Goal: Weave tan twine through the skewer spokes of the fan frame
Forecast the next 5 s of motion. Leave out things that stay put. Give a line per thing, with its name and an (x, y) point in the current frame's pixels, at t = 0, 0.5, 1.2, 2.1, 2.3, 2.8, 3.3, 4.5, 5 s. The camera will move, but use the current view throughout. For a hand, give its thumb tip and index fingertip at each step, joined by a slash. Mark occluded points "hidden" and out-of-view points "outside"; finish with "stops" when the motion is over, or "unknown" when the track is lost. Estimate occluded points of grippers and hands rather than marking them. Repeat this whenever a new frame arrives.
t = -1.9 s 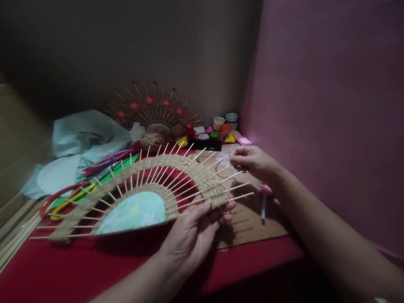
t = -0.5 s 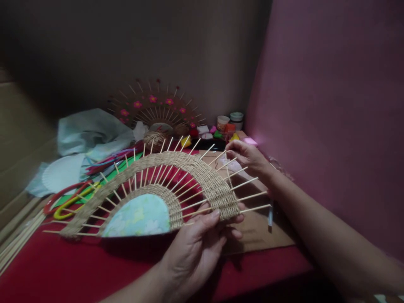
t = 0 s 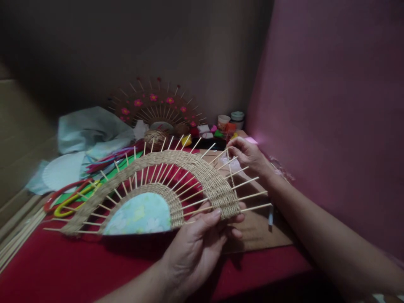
woven fan frame with skewer spokes: (148, 187) (149, 188) (154, 190) (158, 189) (157, 190) (159, 197) stops
tan twine strand with small ball: (229, 160) hidden hidden (208, 157) (211, 159) (219, 161) (220, 160) (202, 166) (201, 166)
right hand: (227, 148)/(229, 151) (209, 170)/(212, 170) (209, 166)/(207, 164) (211, 162)/(206, 161) (214, 166)/(206, 160) (221, 158)/(214, 156) (215, 158)/(208, 152) (207, 180)/(201, 174) (201, 173)/(198, 172)

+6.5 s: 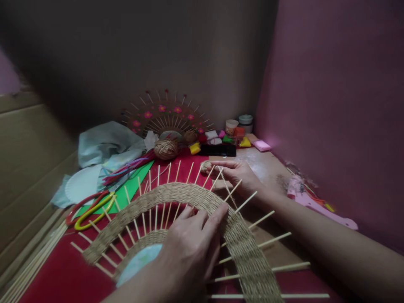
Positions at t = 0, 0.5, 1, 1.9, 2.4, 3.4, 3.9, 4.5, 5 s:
woven fan frame with skewer spokes: (168, 227) (168, 228) (168, 227) (168, 228) (174, 230) (179, 236) (178, 236) (175, 237) (172, 240)
tan twine strand with small ball: (221, 173) (221, 173) (215, 172) (206, 168) stops
left hand: (216, 233)/(227, 206) (218, 235)/(230, 209) (217, 233)/(227, 208) (216, 238)/(229, 223) (198, 211)/(204, 195) (183, 192)/(188, 181) (189, 178)/(194, 163) (191, 172)/(198, 161) (200, 172)/(210, 174)

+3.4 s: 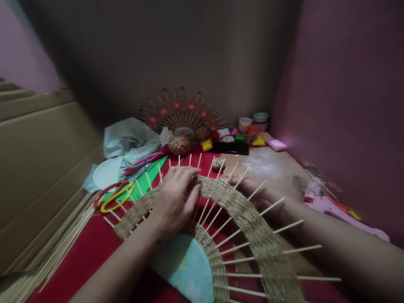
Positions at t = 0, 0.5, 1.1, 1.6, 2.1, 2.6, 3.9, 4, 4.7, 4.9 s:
woven fan frame with skewer spokes: (193, 226) (191, 226) (189, 226) (187, 227) (187, 227) (188, 225) (186, 227) (185, 228) (182, 228) (181, 228)
tan twine strand with small ball: (219, 165) (219, 165) (219, 165) (222, 163) (222, 162) (219, 163) (208, 163) (207, 164) (196, 168) (196, 168)
left hand: (197, 184)/(202, 175) (203, 172)/(207, 158) (205, 166)/(211, 156) (213, 167)/(223, 170) (216, 171)/(218, 173) (223, 155)/(225, 156) (201, 157)/(199, 158) (198, 159)/(196, 159) (187, 159)/(188, 161) (185, 161)/(187, 163)
right hand: (222, 181)/(223, 184) (220, 181)/(221, 179) (223, 175)/(216, 171) (225, 176)/(222, 178) (224, 176)/(219, 178) (225, 178)/(224, 172) stops

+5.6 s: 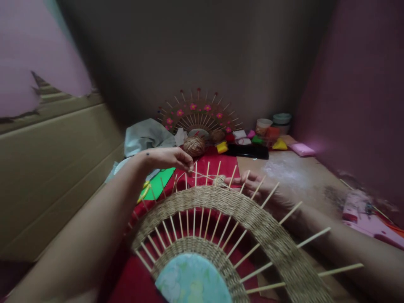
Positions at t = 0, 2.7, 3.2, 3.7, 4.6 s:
woven fan frame with skewer spokes: (201, 240) (200, 241) (200, 242) (199, 242) (202, 249)
tan twine strand with small ball: (207, 177) (198, 173) (196, 176) (188, 182) (190, 184)
left hand: (190, 173)/(189, 174) (179, 163)/(180, 163) (178, 178)/(180, 176) (168, 185)/(168, 187) (159, 206)/(161, 208)

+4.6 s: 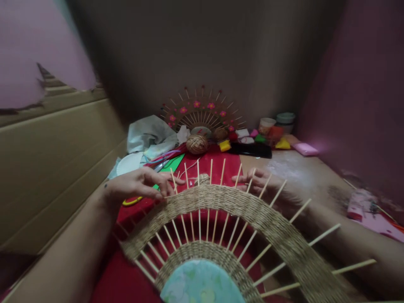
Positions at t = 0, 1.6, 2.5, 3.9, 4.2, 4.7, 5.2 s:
woven fan frame with skewer spokes: (207, 244) (237, 156) (243, 154) stops
tan twine strand with small ball: (194, 180) hidden (172, 180) (176, 179) (175, 179) (174, 182) (173, 183)
left hand: (164, 201)/(166, 203) (175, 169)/(174, 169) (166, 175)/(165, 180) (165, 174)/(169, 173) (167, 177)/(170, 176) (173, 178)/(176, 178) (173, 182)/(178, 182)
right hand: (251, 180)/(252, 178) (249, 226)/(231, 202) (253, 174)/(250, 165) (253, 172)/(249, 160) (254, 170)/(249, 160) (255, 171)/(251, 158) (255, 170)/(250, 157)

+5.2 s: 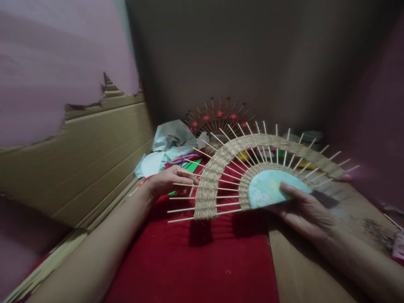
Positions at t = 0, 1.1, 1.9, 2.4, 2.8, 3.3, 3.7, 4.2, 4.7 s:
woven fan frame with skewer spokes: (265, 166) (271, 163) (271, 163) (265, 167) (271, 162) (279, 159) (283, 158) (283, 157) (280, 159)
tan twine strand with small ball: (193, 185) (195, 179) (199, 184) (197, 184) (195, 183) (193, 183) (194, 182) (195, 183) (202, 189)
left hand: (194, 184)/(198, 185) (191, 176)/(196, 173) (199, 190)/(198, 191) (209, 192)/(215, 189) (204, 187)/(208, 187) (193, 177)/(197, 182) (195, 176)/(194, 178) (192, 178)/(195, 176) (203, 193)/(208, 189)
right hand: (279, 186)/(273, 171) (281, 183)/(281, 170) (284, 182)/(281, 169) (277, 188)/(271, 178) (278, 187)/(277, 171) (279, 185)/(278, 173) (277, 186)/(278, 174) stops

